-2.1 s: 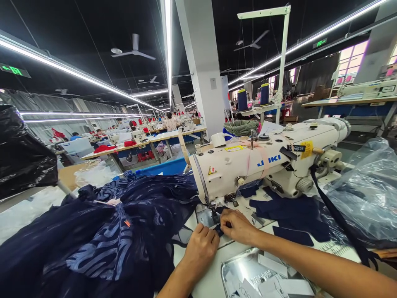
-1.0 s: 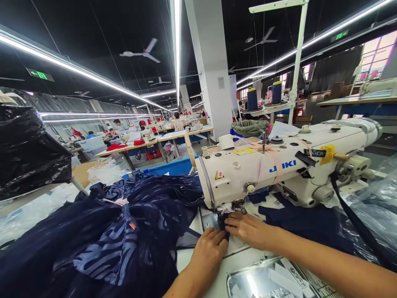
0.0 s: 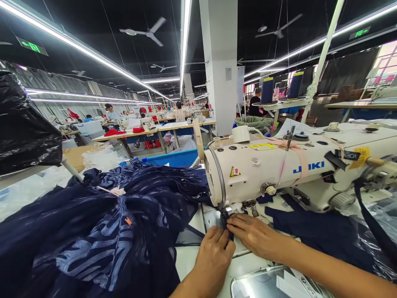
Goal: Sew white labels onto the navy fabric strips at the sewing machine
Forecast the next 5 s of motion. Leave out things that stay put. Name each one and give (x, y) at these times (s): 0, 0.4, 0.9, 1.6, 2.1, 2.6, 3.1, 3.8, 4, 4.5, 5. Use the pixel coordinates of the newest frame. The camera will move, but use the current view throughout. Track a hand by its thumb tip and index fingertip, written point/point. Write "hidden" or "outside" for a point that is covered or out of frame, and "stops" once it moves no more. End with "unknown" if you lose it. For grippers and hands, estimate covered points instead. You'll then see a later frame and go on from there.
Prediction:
navy garment with strap: (190, 237) (189, 235) (190, 231) (191, 230) (192, 228) (190, 229) (193, 211) (194, 211) (187, 208) (193, 212) (196, 210)
left hand: (227, 239)/(231, 247) (221, 240)/(230, 247) (225, 235)/(230, 242) (223, 232)/(231, 239) (222, 230)/(230, 237) (217, 228)/(227, 231) (217, 227)/(223, 225) (213, 224)/(217, 228) (200, 221)/(210, 219) (215, 238)/(229, 231) (212, 238)/(227, 228)
right hand: (238, 232)/(228, 230) (238, 233)/(227, 230) (243, 226)/(228, 223) (243, 224)/(226, 220) (241, 221)/(225, 218) (238, 223)/(227, 217) (235, 235)/(227, 227) (238, 230)/(232, 232) (239, 231)/(234, 233) (240, 233)/(230, 231) (237, 233)/(229, 229)

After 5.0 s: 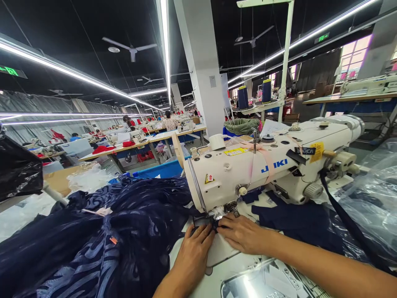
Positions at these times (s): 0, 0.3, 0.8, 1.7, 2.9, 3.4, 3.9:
navy garment with strap: (186, 220) (185, 220) (184, 219) (181, 215) (181, 213) (142, 222) (153, 214)
small navy fabric scrap: hidden hidden hidden (219, 225) (229, 221) (224, 222) (227, 220)
left hand: (203, 246)/(217, 234) (203, 240)/(215, 230) (203, 233)/(203, 227) (203, 227)/(209, 221) (202, 222)/(206, 220) (155, 240)/(166, 235) (154, 272)/(172, 264)
right hand: (226, 238)/(219, 235) (225, 239)/(216, 230) (223, 231)/(219, 217) (235, 235)/(231, 238) (236, 228)/(232, 224) (244, 240)/(230, 232) outside

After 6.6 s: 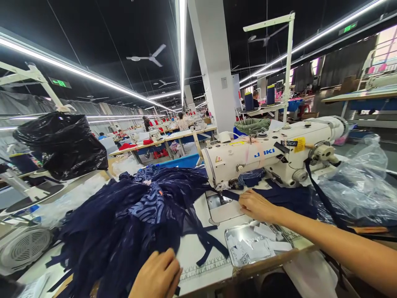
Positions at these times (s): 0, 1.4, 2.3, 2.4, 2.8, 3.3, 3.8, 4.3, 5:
navy garment with strap: hidden (211, 209) (213, 209) (211, 208) (210, 211) (210, 214) (211, 210) (213, 205) (221, 206)
white printed label: hidden (254, 207) (224, 213) (215, 210) (211, 205) (211, 206) (215, 204) hidden hidden
right hand: (243, 207)/(244, 212) (256, 236)/(255, 232) (229, 208)/(227, 208) (223, 206)/(221, 207) (216, 201)/(215, 205) (216, 205)/(217, 206) (216, 205)/(217, 205) (249, 184)/(247, 182) (250, 179)/(249, 184)

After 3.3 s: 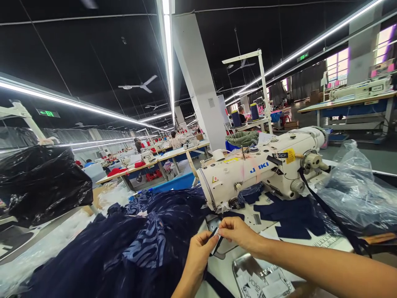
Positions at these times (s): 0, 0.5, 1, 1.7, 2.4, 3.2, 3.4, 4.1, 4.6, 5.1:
navy garment with strap: (215, 245) (216, 240) (217, 231) (226, 230) (225, 230) (222, 238) (224, 239) (225, 240) (224, 242) (203, 236)
small navy fastener tab: hidden hidden hidden hidden (245, 195) (226, 222) (225, 222) (226, 225) (227, 234) (224, 221)
left hand: (221, 236)/(219, 245) (224, 236)/(222, 241) (217, 231)/(221, 240) (225, 232)/(227, 238) (224, 232)/(226, 242) (220, 240)/(223, 243) (223, 238)/(226, 238) (224, 240)/(226, 244) (221, 247)/(223, 254) (225, 235)/(234, 238)
right hand: (220, 234)/(221, 235) (221, 233)/(221, 233) (251, 201)/(249, 200) (251, 196)/(252, 201) (249, 196)/(251, 201) (232, 230)/(233, 235) (231, 231)/(233, 237) (233, 235)/(228, 238) (238, 244)/(234, 245) unknown

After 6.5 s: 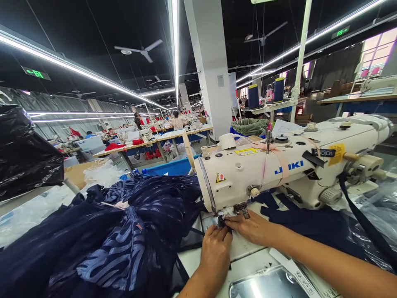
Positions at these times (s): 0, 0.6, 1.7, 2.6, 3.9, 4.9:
navy garment with strap: (194, 239) (193, 236) (199, 224) (194, 219) (192, 218) (191, 216)
left hand: (221, 240)/(233, 241) (220, 235)/(230, 238) (209, 234)/(218, 236) (212, 232)/(219, 228) (214, 241)/(225, 233) (205, 235)/(219, 223)
right hand: (234, 226)/(225, 227) (233, 222)/(226, 224) (238, 232)/(228, 227) (234, 234)/(225, 232) (235, 233)/(230, 236) (232, 232)/(224, 225)

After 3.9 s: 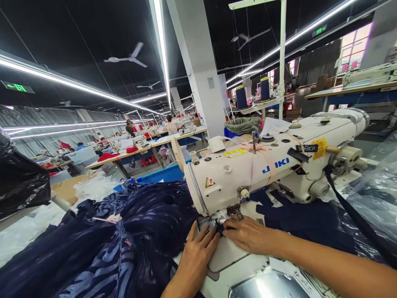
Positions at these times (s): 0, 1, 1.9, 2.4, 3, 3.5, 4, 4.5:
navy garment with strap: (189, 225) (188, 223) (186, 216) (186, 217) (186, 215) stops
left hand: (212, 246)/(222, 236) (203, 241)/(216, 227) (208, 231)/(212, 222) (210, 228)/(213, 222) (206, 228)/(212, 224) (205, 232)/(215, 225) (205, 229)/(215, 224) (206, 223)/(214, 222)
right hand: (233, 235)/(228, 239) (230, 235)/(222, 229) (242, 231)/(237, 237) (237, 237)/(233, 240) (238, 227)/(234, 235) (241, 234)/(236, 240) (240, 237)/(233, 241) (234, 237)/(232, 243)

